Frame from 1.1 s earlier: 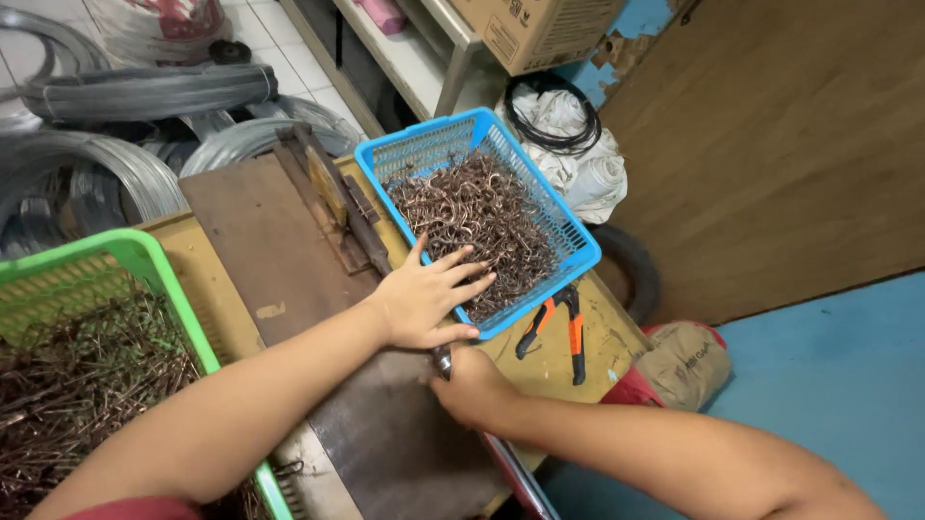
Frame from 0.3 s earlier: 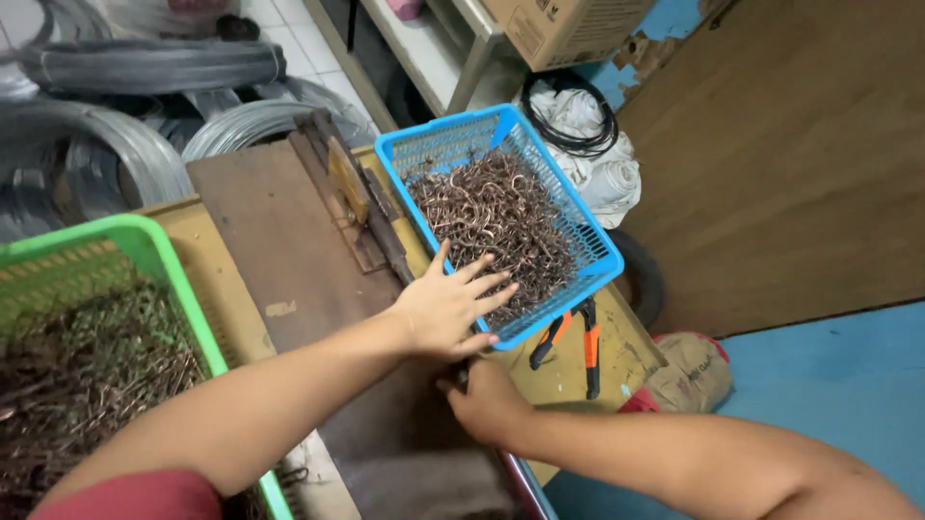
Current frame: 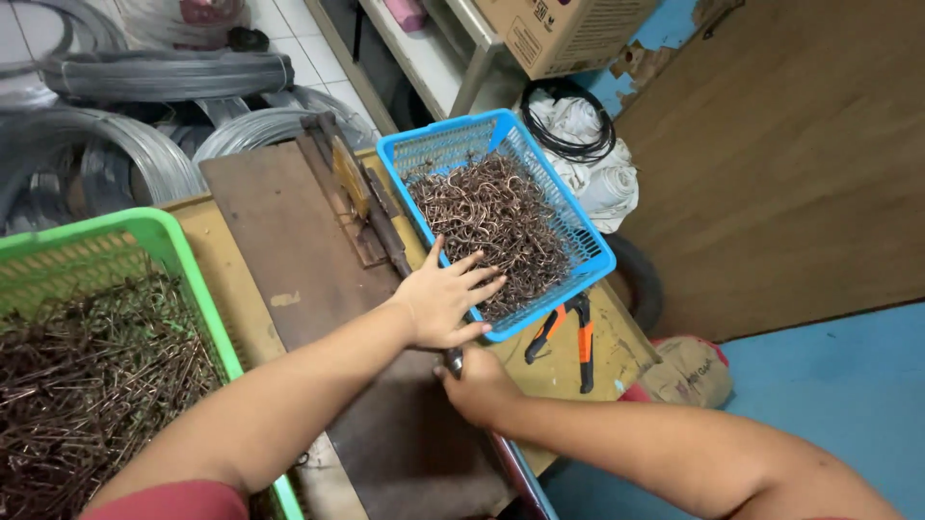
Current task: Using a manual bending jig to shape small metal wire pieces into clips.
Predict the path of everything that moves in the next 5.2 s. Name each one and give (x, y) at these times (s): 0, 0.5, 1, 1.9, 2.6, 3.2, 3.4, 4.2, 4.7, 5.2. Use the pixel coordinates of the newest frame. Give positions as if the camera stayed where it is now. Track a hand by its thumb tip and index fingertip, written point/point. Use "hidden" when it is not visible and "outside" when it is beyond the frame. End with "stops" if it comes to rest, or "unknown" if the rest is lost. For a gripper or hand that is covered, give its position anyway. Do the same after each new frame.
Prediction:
long steel lever handle of the bending jig: (449, 347) (450, 346) (445, 345) (438, 338) (437, 337) (465, 310) (459, 323) (440, 334) stops
small bent copper wire clip: hidden hidden hidden (344, 218) (343, 216) (353, 236) (338, 250) hidden hidden hidden
left hand: (491, 330)/(506, 278) (490, 326)/(508, 274) (480, 324)/(487, 264) (338, 212)/(332, 222) (343, 210)/(339, 218) (347, 234)/(350, 235) (335, 249)/(334, 251) (375, 198)/(389, 173) (261, 286)/(267, 246) (200, 383)/(173, 336)
right hand: (437, 366)/(445, 368) (440, 364)/(440, 350) (432, 369)/(442, 357) (435, 370)/(452, 343) (433, 371)/(451, 348) (472, 322)/(476, 278) (462, 337)/(466, 301) (441, 351)/(443, 329) (443, 354)/(446, 318) (443, 354)/(448, 316)

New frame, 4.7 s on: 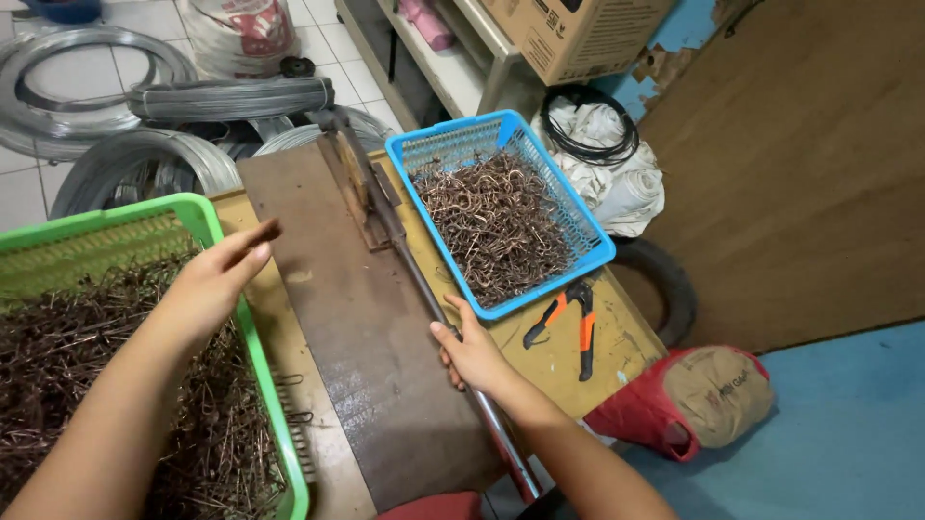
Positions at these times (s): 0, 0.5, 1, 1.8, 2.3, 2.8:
thin copper wire piece: hidden hidden hidden (171, 299) (177, 302) (188, 312)
left hand: (268, 250)/(277, 220) (225, 342)/(206, 304) (199, 328)/(202, 319) (150, 303)/(165, 274) (172, 309)/(173, 287) (155, 303)/(175, 284)

